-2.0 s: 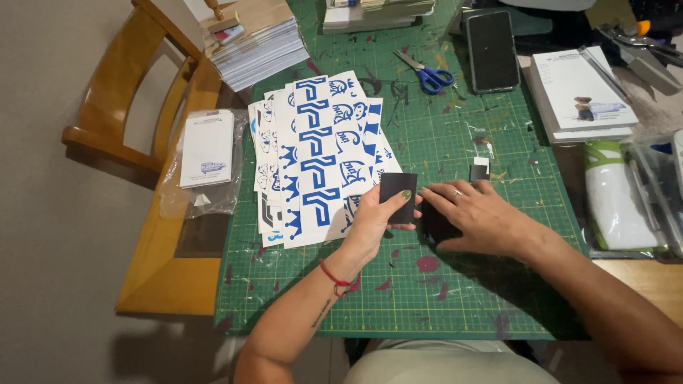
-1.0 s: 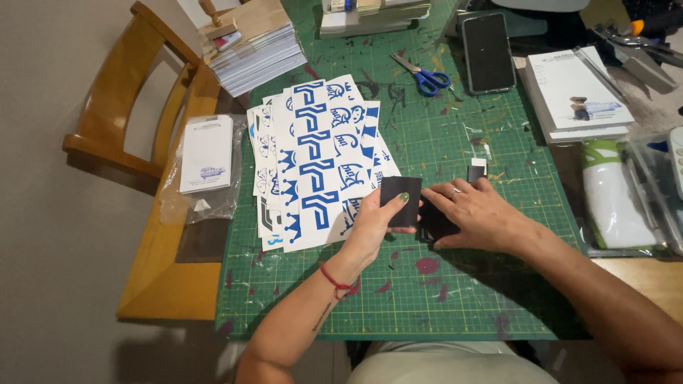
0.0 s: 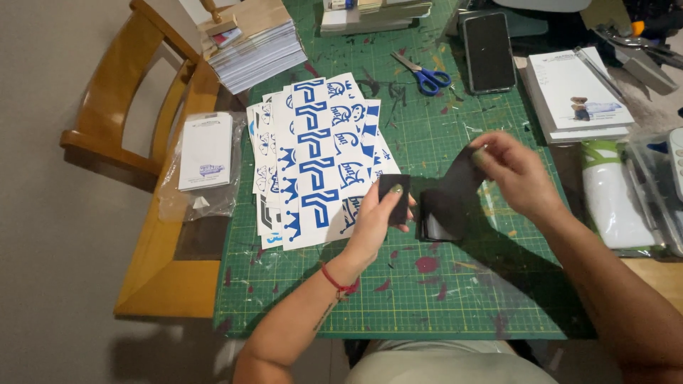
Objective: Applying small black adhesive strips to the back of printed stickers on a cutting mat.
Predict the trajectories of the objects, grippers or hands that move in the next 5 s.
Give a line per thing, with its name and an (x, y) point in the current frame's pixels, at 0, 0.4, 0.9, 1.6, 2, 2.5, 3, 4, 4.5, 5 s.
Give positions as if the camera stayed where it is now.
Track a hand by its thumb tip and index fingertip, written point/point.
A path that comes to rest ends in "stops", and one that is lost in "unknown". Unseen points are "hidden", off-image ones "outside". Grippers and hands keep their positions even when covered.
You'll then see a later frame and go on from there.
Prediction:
black adhesive sheet: (464, 173) (443, 214) (439, 213) (439, 213) hidden hidden hidden hidden hidden hidden
black adhesive sheet: (394, 198) (395, 198) (397, 199) (404, 202) (416, 206) (454, 189) (442, 212) (441, 208) hidden hidden
black adhesive sheet: hidden hidden hidden hidden hidden (392, 195) (395, 198) (403, 200) (417, 204) (447, 205)
left hand: (401, 189)/(405, 188) (399, 189)/(406, 190) (400, 189)/(407, 190) (409, 196)/(417, 193) (424, 209)/(421, 201) (396, 186)/(406, 184) (396, 187)/(408, 186) (410, 198)/(413, 190) (420, 205)/(422, 197) (392, 185)/(405, 179)
right hand: (477, 163)/(471, 151) (440, 201)/(442, 189) (440, 246)/(430, 193) (429, 222)/(433, 179) (432, 204)/(433, 197) (463, 179)/(455, 166) (439, 211)/(444, 181) (429, 225)/(430, 188) (441, 199)/(438, 194) (456, 197)/(444, 183)

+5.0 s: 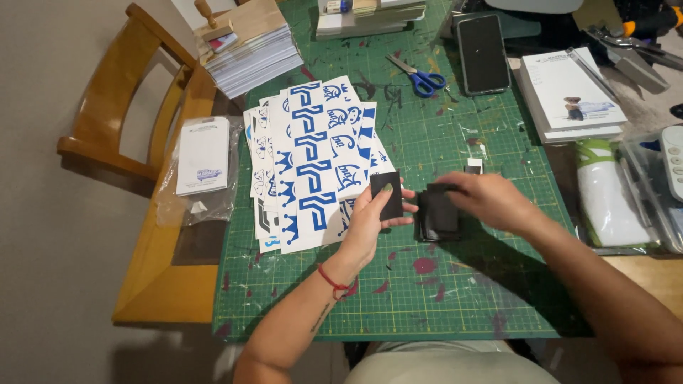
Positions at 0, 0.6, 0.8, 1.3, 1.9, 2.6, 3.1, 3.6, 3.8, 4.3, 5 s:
stack of black adhesive sheets: (438, 222) (438, 222) (438, 222) (438, 222) (438, 222) (438, 222) (438, 227) (434, 227) (439, 227) (436, 224) (441, 193)
black adhesive sheet: (386, 195) (388, 197) (387, 197) (395, 202) (421, 203) (442, 221) hidden hidden hidden hidden hidden
left hand: (388, 187)/(401, 181) (390, 189)/(403, 183) (390, 187)/(403, 182) (400, 194)/(413, 188) (422, 211)/(424, 215) (441, 255)/(431, 190) (438, 255)/(430, 192) (438, 253)/(427, 189) (438, 253)/(426, 189) (439, 251)/(422, 184) (418, 215)/(422, 185)
right hand: (452, 198)/(440, 185) (433, 224)/(436, 183) (432, 253)/(419, 194) (421, 230)/(423, 180) (444, 193)/(442, 188) (437, 209)/(441, 192) (433, 216)/(434, 197) (432, 218)/(430, 194) (431, 216)/(431, 194) (431, 218)/(427, 196) (438, 220)/(445, 182)

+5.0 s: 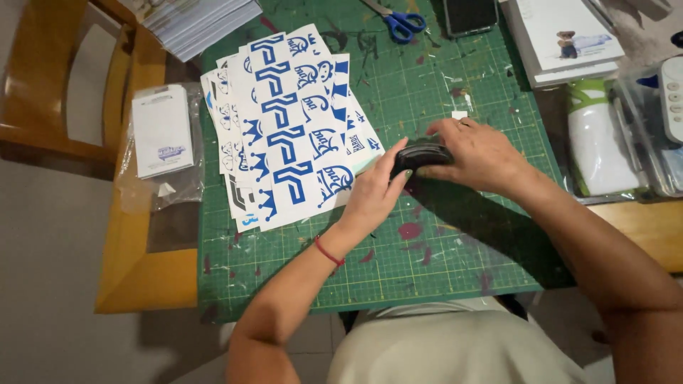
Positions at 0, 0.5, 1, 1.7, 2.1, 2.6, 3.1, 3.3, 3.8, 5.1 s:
stack of black adhesive sheets: (422, 157) (419, 160) (420, 157) (404, 163) (403, 161) (406, 158) (408, 157) (404, 155) (403, 156) (411, 151)
left hand: (402, 173)/(406, 140) (408, 180)/(407, 138) (408, 179)/(411, 140) (419, 175)/(396, 127) (410, 168)/(394, 125) (399, 162)/(402, 146) (399, 163)/(395, 139) (398, 162)/(399, 140) (399, 162)/(400, 139) (417, 179)/(398, 137)
right hand: (424, 177)/(431, 135) (417, 184)/(421, 131) (431, 173)/(414, 137) (422, 174)/(400, 143) (421, 162)/(413, 154) (430, 154)/(420, 144) (440, 152)/(422, 145) (432, 156)/(425, 148) (427, 153)/(428, 146) (415, 164)/(412, 117)

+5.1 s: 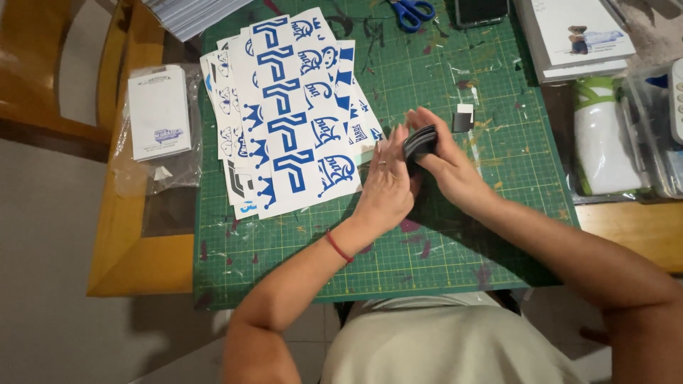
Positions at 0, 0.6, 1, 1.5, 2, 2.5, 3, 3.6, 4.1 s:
stack of black adhesive sheets: (420, 142) (422, 142) (417, 146) (420, 149) (407, 155) (415, 145) (409, 144) (409, 143) (404, 139)
left hand: (420, 173)/(402, 129) (405, 157)/(417, 136) (407, 160)/(411, 132) (407, 165)/(404, 123) (411, 166)/(402, 123) (399, 157)/(401, 124) (392, 161)/(385, 129) (396, 157)/(396, 140) (407, 153)/(398, 121)
right hand: (419, 157)/(418, 109) (428, 154)/(422, 130) (441, 154)/(426, 132) (424, 170)/(429, 123) (419, 170)/(411, 140) (438, 151)/(437, 133) (434, 156)/(429, 129) (427, 154)/(421, 135) (411, 167)/(423, 136)

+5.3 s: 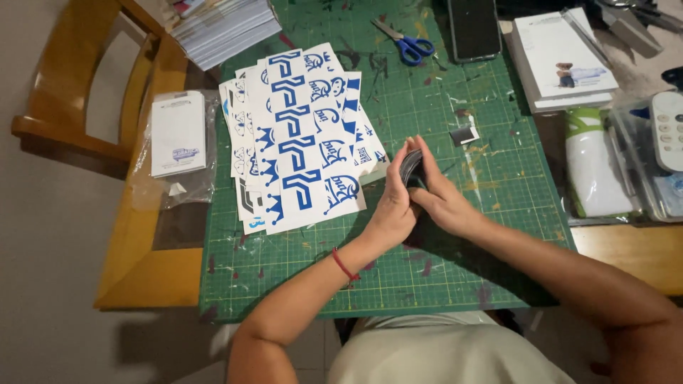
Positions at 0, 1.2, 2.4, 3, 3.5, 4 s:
stack of black adhesive sheets: (412, 167) (426, 154) (417, 152) (405, 161) (404, 166) (410, 159)
left hand: (416, 198)/(406, 146) (405, 175)/(419, 146) (399, 178)/(396, 142) (399, 173)/(403, 150) stops
right hand: (413, 192)/(417, 136) (421, 168)/(418, 139) (423, 162)/(419, 138) (421, 163)/(418, 145) (412, 160)/(417, 154) (440, 161)/(425, 139)

